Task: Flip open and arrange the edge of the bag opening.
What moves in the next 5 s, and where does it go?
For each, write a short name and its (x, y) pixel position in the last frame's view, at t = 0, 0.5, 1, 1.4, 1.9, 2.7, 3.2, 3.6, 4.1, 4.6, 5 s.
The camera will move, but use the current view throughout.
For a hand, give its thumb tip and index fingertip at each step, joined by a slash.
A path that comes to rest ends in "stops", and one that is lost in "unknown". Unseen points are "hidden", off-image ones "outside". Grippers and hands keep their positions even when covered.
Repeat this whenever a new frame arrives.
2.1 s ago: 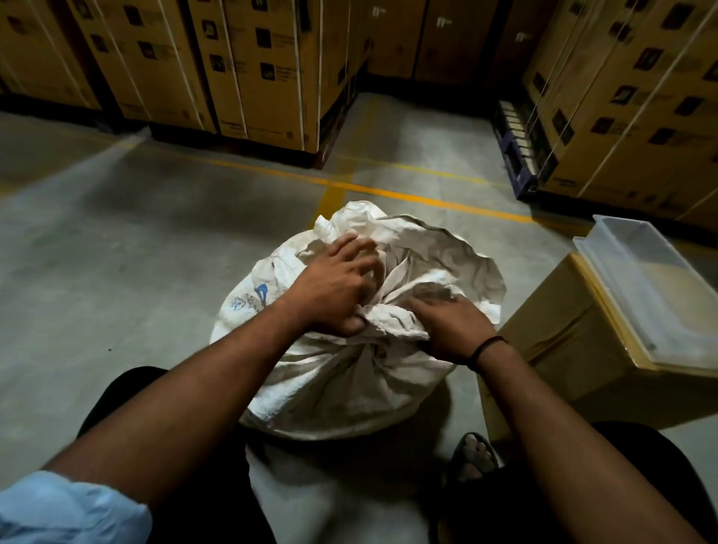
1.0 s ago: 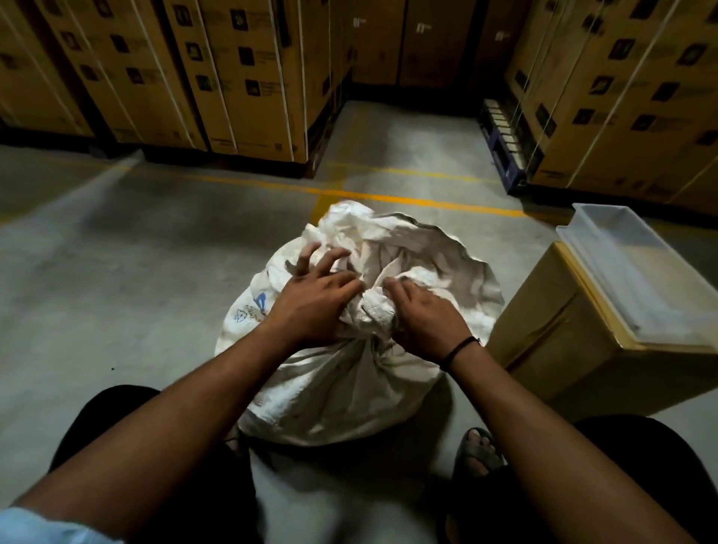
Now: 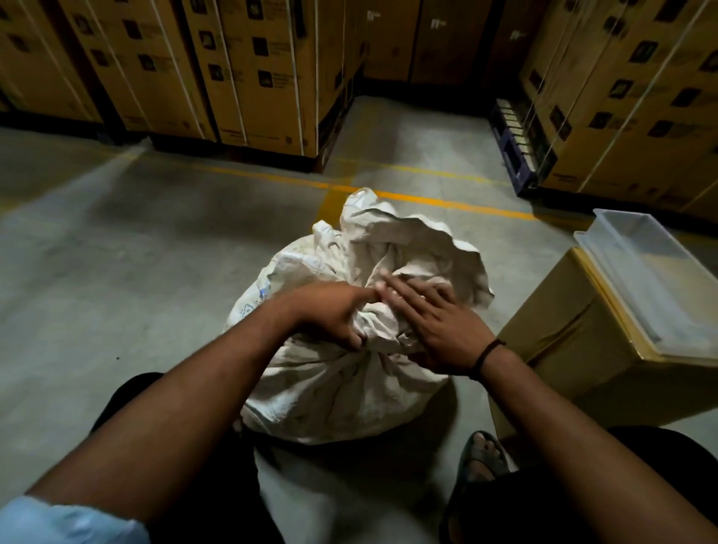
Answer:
white woven sack: (359, 325) (367, 327) (362, 329) (353, 328) (362, 321) (362, 314) (361, 323) (370, 301) (366, 315) (362, 319) (362, 324)
left hand: (361, 340)/(379, 298) (362, 365)/(354, 299) (347, 318)/(362, 275) (352, 290)/(371, 263) (397, 298)/(395, 268) (375, 336)/(387, 290) (335, 306)/(365, 289) (378, 319)/(391, 257) (322, 301)/(352, 291) (394, 306)/(408, 267) (343, 312)/(380, 303)
right hand: (409, 354)/(385, 284) (409, 326)/(412, 297) (406, 286)/(407, 273) (390, 327)/(377, 247) (419, 257)/(411, 227) (394, 281)/(391, 279) (402, 342)/(400, 300) (399, 282)/(390, 251) (436, 295)/(426, 252) (422, 282)/(422, 219) (429, 319)/(431, 257)

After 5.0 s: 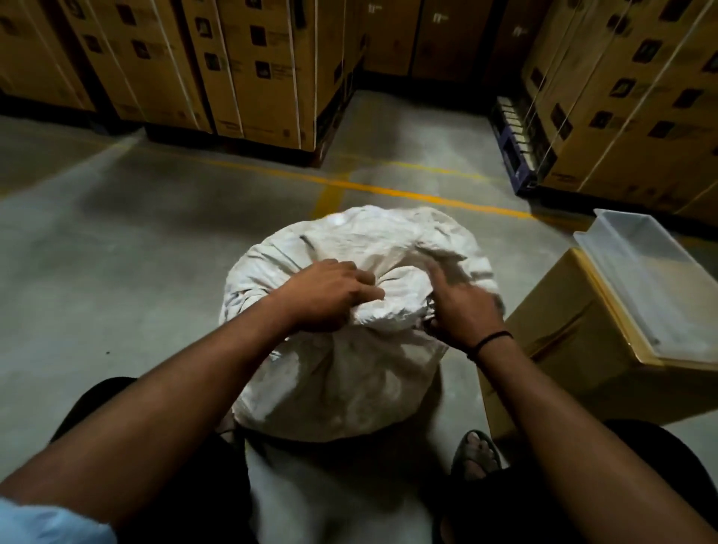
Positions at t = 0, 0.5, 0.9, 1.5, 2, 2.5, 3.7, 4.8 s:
white woven sack: (357, 323) (336, 318) (345, 314) (351, 334) (350, 330) (357, 329) (350, 338) (335, 309)
left hand: (337, 310)/(376, 301) (368, 320)/(374, 269) (422, 355)/(410, 309) (351, 294)/(353, 247) (348, 268)/(361, 280) (355, 260)/(323, 219) (375, 321)/(334, 252) (205, 228)/(237, 220)
right hand: (425, 319)/(429, 255) (416, 290)/(400, 256) (409, 278)/(482, 249) (458, 290)/(429, 283) (380, 273)/(411, 233) (452, 278)/(433, 281) (425, 274)/(417, 277) (406, 273)/(393, 243)

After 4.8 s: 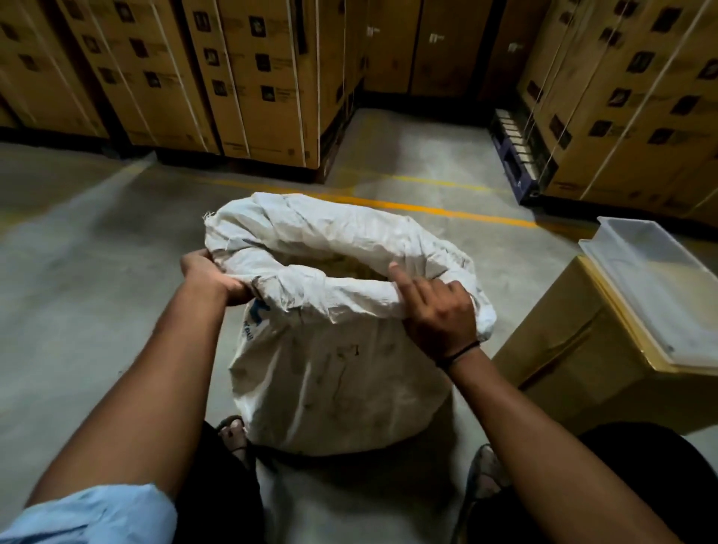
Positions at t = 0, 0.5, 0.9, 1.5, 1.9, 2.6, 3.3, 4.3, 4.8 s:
white woven sack: (346, 323) (352, 333) (352, 341) (360, 337) (352, 335) (346, 340) (353, 341) stops
left hand: (218, 247)/(248, 239) (341, 340)/(363, 282) (339, 327)/(355, 300) (361, 356)/(372, 329) (355, 354)/(367, 330) (354, 326)/(362, 311) (342, 344)/(357, 318) (301, 307)/(315, 283) (308, 340)/(326, 312)
right hand: (415, 286)/(401, 257) (404, 311)/(392, 272) (435, 302)/(494, 289) (495, 284)/(460, 287) (459, 277)/(439, 292) (415, 287)/(488, 286) (443, 304)/(489, 304) (423, 336)/(410, 315) (398, 362)/(377, 301)

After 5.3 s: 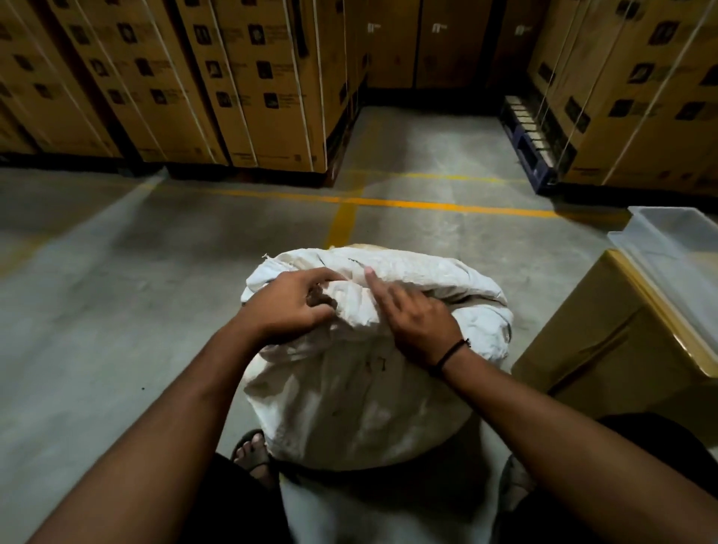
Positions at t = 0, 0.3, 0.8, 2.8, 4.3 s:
left hand: (335, 305)/(346, 277) (327, 340)/(340, 275) (320, 315)/(326, 256) (284, 232)/(247, 221) (282, 344)/(312, 347)
right hand: (394, 304)/(373, 269) (401, 307)/(379, 269) (413, 333)/(385, 294) (402, 265)/(404, 270) (454, 333)/(463, 363)

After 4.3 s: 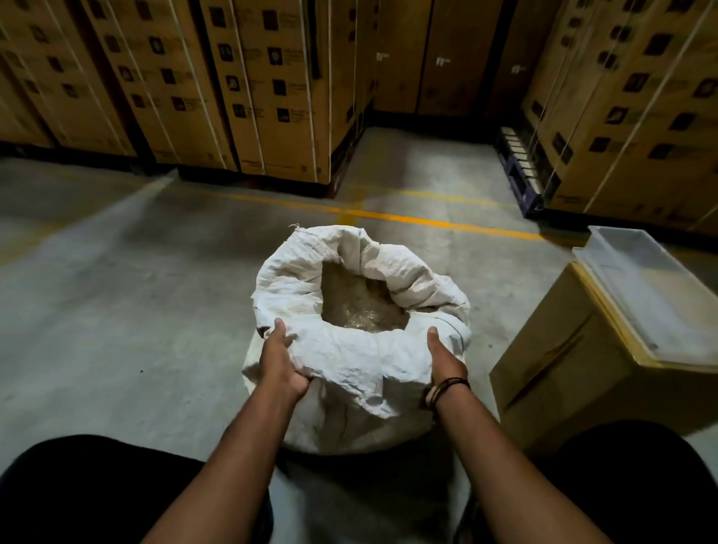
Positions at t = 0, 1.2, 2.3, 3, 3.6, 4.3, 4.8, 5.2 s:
white woven sack: (357, 339) (361, 337) (363, 333) (358, 316) (363, 319) (359, 330) (362, 330) (359, 337)
left hand: (284, 318)/(309, 325) (334, 353)/(340, 319) (360, 305)/(353, 292) (306, 276)/(307, 231) (315, 254)/(317, 249) (277, 277)/(294, 277) (267, 277)/(270, 264) (302, 325)/(253, 335)
right hand: (431, 319)/(440, 350) (415, 329)/(407, 311) (394, 330)/(385, 288) (396, 271)/(417, 230) (413, 278)/(455, 235) (423, 253)/(416, 254) (425, 249)/(441, 257) (413, 304)/(483, 304)

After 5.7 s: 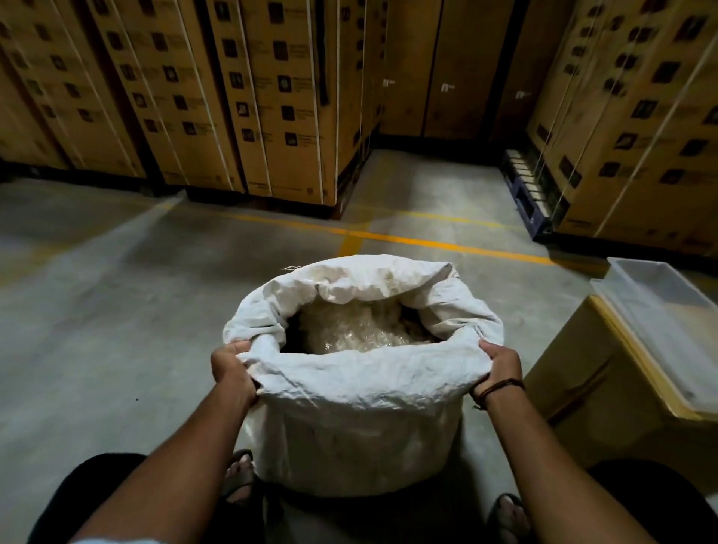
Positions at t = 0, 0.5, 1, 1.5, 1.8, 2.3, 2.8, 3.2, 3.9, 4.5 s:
left hand: (252, 346)/(262, 343) (303, 302)/(235, 291) (282, 304)/(298, 323) (277, 278)/(258, 278) (334, 311)/(334, 293) (333, 283)/(319, 276) (302, 273)/(291, 275) (341, 295)/(336, 288) (371, 447)/(373, 373) (374, 392)/(393, 360)
right hand: (472, 342)/(465, 339) (422, 299)/(461, 269) (437, 298)/(442, 327) (429, 288)/(462, 269) (391, 319)/(395, 270) (412, 269)/(419, 271) (413, 267)/(434, 257) (401, 310)/(412, 282) (415, 382)/(400, 342) (407, 430)/(402, 356)

